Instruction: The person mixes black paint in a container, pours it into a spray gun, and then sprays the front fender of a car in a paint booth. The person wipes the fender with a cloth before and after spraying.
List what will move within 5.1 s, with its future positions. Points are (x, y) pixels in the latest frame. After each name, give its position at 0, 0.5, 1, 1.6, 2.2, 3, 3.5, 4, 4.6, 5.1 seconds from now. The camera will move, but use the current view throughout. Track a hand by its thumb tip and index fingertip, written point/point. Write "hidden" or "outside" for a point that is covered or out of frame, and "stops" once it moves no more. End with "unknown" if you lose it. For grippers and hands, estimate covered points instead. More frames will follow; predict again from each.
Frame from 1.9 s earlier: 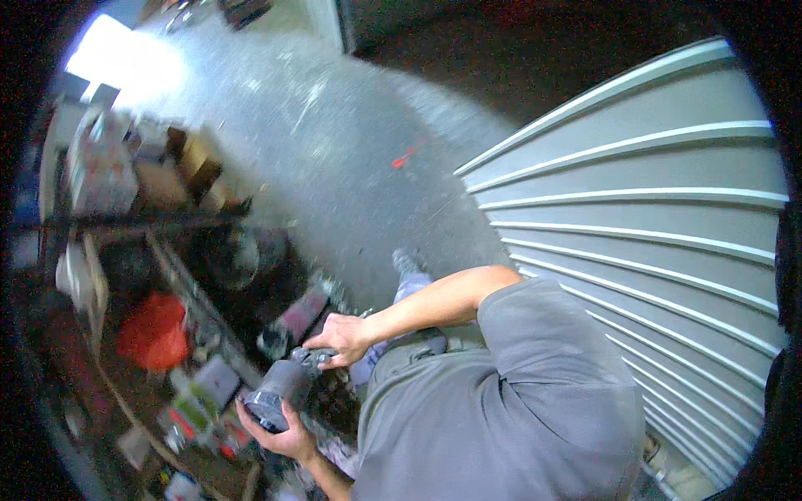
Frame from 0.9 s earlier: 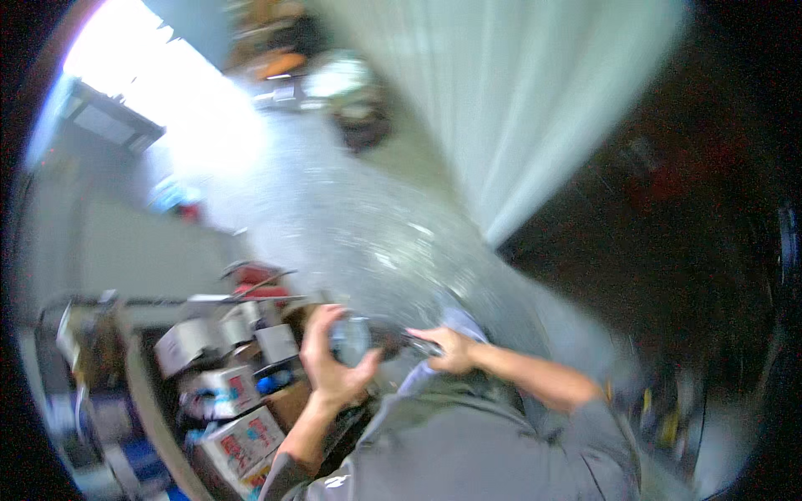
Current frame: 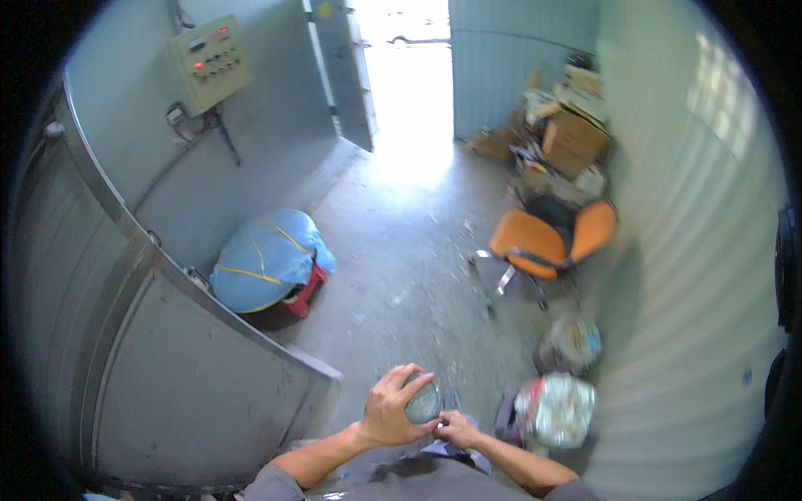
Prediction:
paint spray gun with grey cup: (425, 406) (405, 235) (431, 193) (379, 150) (369, 147) (393, 149) (401, 162) (425, 132) (413, 105) (349, 96)
grey metal booth door: (343, 63) (343, 63) (343, 63) (343, 63) (343, 63) (343, 63) (343, 63) (343, 63) (343, 63) (322, 70)
black rotary switch: hidden (214, 73) (214, 73) (199, 81) (201, 80) hidden hidden hidden hidden hidden
left hand: (438, 411)/(432, 370) (330, 199)/(328, 192) (227, 91)/(221, 97) (191, 84)/(184, 87) (206, 61)/(201, 60) (144, 153)/(140, 147) (287, 164)/(288, 166) (370, 74)/(379, 75) (348, 58)/(346, 55) (331, 70)/(328, 69)
right hand: (433, 435)/(426, 427) (418, 249)/(419, 251) (424, 212)/(425, 219) (386, 160)/(388, 160) (366, 157)/(368, 161) (396, 159)/(396, 161) (399, 171)/(399, 171) (423, 139)/(423, 139) (419, 109)/(420, 109) (357, 98)/(359, 98)

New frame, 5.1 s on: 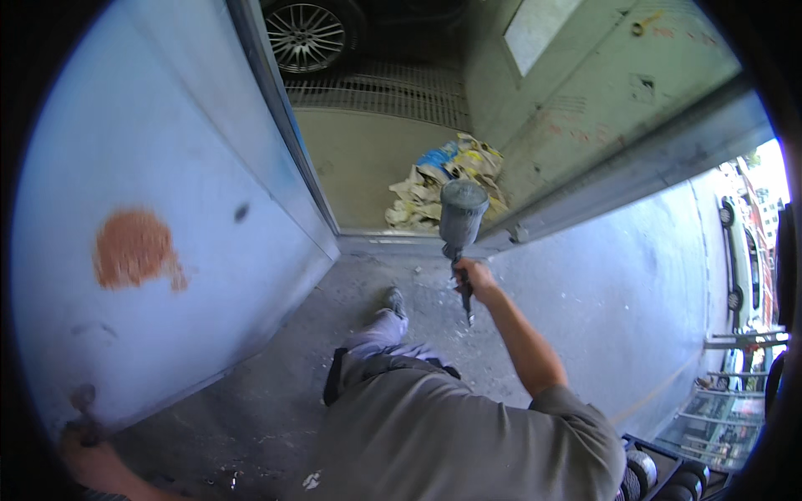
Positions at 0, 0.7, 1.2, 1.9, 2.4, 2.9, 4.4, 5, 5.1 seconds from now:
paint spray gun with grey cup: (461, 223) (343, 71) (255, 73) (168, 92) (93, 100) (58, 130) hidden hidden hidden
left hand: (76, 429)/(67, 421) (148, 478)/(134, 477) (294, 224)/(274, 239) (148, 106)/(127, 125) (86, 87)/(74, 106) unknown
right hand: (456, 261)/(456, 268) (363, 89)/(367, 92) (282, 73)/(288, 72) (187, 70)/(194, 71) (114, 88)/(117, 98) (77, 115)/(74, 126) (47, 168)/(47, 170) (50, 172)/(52, 171) (49, 174)/(51, 173)

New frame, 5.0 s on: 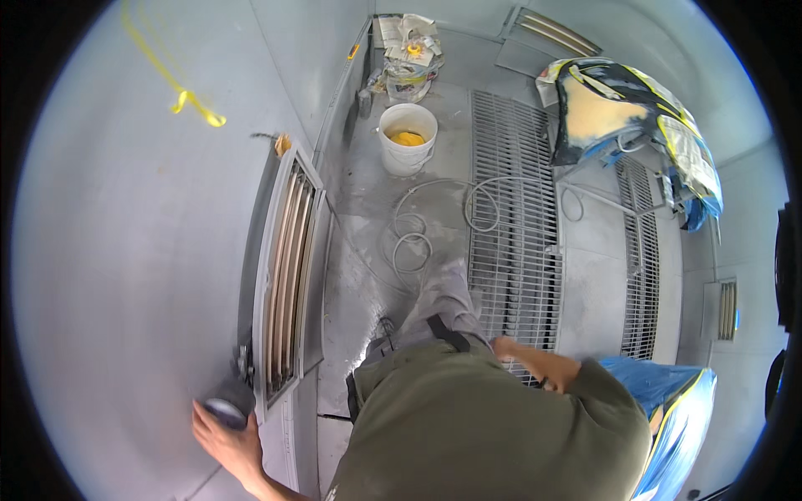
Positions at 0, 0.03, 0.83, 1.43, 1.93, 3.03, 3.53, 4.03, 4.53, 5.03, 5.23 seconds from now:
yellow and dark grey cloth: (406, 138) (406, 138) (405, 107) (413, 50) (501, 48) (737, 271) (732, 239) (731, 268) (726, 276) (724, 211) (721, 218)
left hand: (236, 414)/(192, 401) (231, 412)/(189, 400) (470, 349)/(462, 360) (414, 206)/(402, 200) (461, 103)/(456, 87) (711, 268)/(719, 265) (709, 232)/(714, 227) (696, 240)/(695, 249) (711, 287)/(705, 295) (685, 215)/(682, 208) (679, 221)/(675, 212)
right hand: (486, 359)/(489, 356) (484, 345)/(488, 343) (416, 170)/(416, 172) (419, 121)/(417, 122) (506, 55)/(501, 56) (685, 272)/(694, 272) (689, 243)/(693, 241) (711, 270)/(713, 264) (714, 299)/(712, 292) (688, 202)/(685, 199) (680, 202)/(675, 203)

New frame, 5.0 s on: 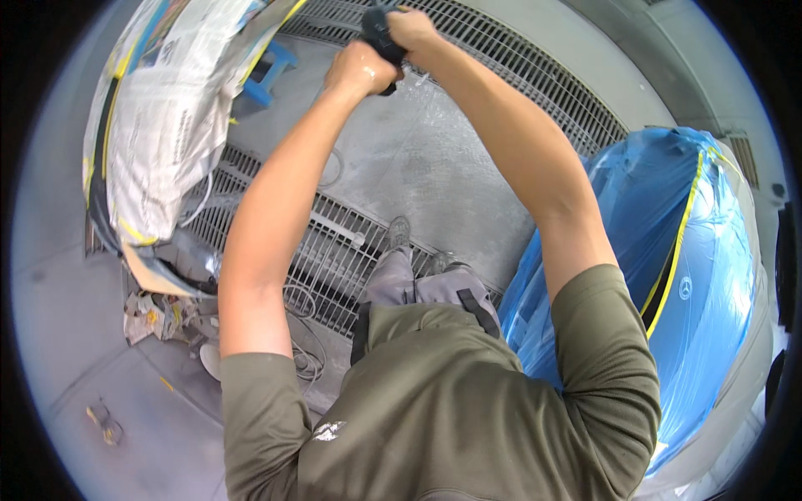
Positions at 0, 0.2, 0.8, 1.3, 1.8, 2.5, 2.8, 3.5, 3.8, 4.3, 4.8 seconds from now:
yellow and dark grey cloth: (382, 41) (368, 91) (567, 235) (420, 263) (220, 349) (141, 325) (172, 324) (138, 313) (115, 314) (95, 308) (109, 233)
left hand: (400, 75)/(380, 67) (393, 124)/(372, 112) (562, 247)/(572, 247) (438, 281)/(432, 284) (228, 352)/(234, 348) (148, 327)/(147, 334) (175, 327)/(170, 332) (124, 333)/(126, 326) (114, 327)/(114, 318) (96, 315)/(96, 307) (112, 250)/(99, 229)
right hand: (387, 17)/(379, 20) (363, 69)/(368, 67) (613, 238)/(586, 190) (411, 241)/(409, 242) (204, 348)/(208, 344) (135, 328)/(141, 319) (167, 324)/(173, 319) (133, 306)/(139, 297) (110, 299)/(106, 287) (93, 308)/(91, 299) (106, 226)/(103, 208)

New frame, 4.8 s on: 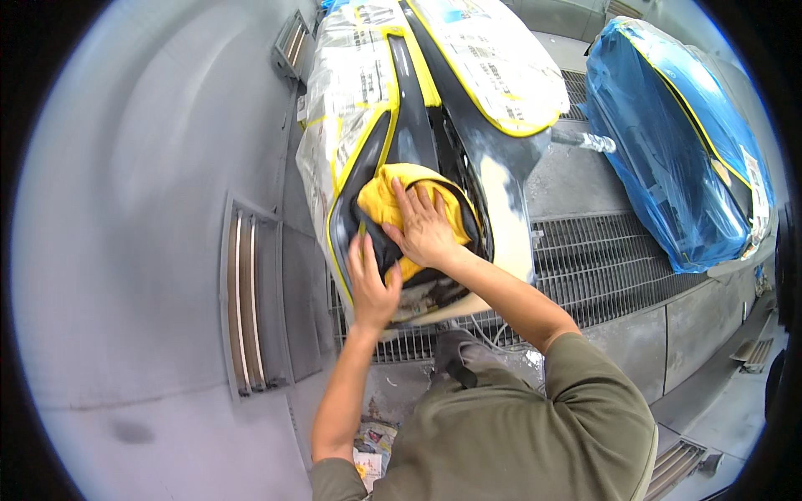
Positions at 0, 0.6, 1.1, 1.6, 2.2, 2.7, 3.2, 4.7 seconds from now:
yellow and dark grey cloth: (407, 219) (386, 84) (428, 61) (492, 222) (501, 213) (497, 212) (512, 263) (370, 322)
left hand: (398, 267)/(367, 233) (411, 254)/(388, 219) (420, 270)/(408, 237) (417, 298)/(412, 268) (391, 309)/(387, 281) (401, 299)/(404, 272) (371, 333)/(377, 311) (334, 346)/(337, 337)
right hand: (385, 222)/(399, 173) (379, 62)/(388, 39) (418, 49)/(418, 39) (490, 231)/(502, 207) (494, 206)/(514, 169) (486, 219)/(513, 196) (515, 257)/(525, 248) (374, 347)/(366, 315)

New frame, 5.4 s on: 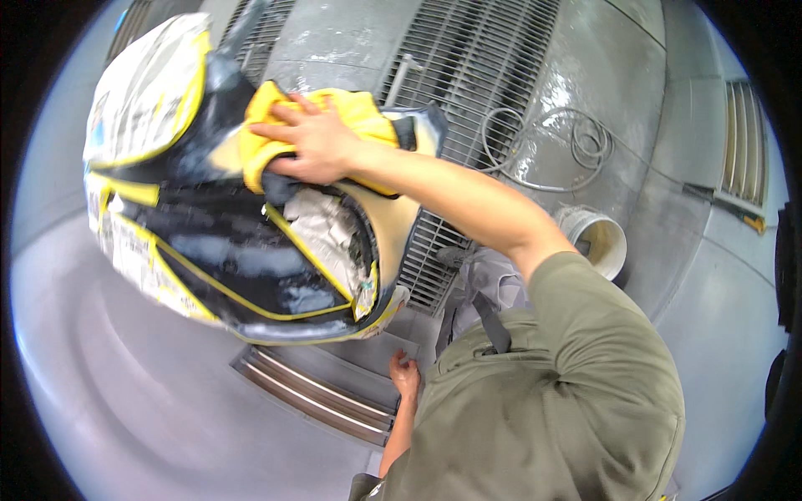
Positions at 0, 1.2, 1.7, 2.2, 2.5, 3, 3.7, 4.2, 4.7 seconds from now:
yellow and dark grey cloth: (320, 142) (430, 134) (390, 284) (287, 116) (254, 81) outside hidden hidden hidden
left hand: (410, 361)/(402, 351) (399, 361)/(397, 355) (391, 351)/(392, 344) (411, 344)/(412, 341) (418, 317)/(415, 317) (446, 183)/(444, 190) (457, 73)/(457, 81) (496, 21)/(496, 31) outside/(456, 1)
right hand: (279, 169)/(259, 126) (432, 112)/(418, 116) (383, 255)/(406, 241) (254, 123)/(253, 78) (244, 87)/(235, 55) outside unknown

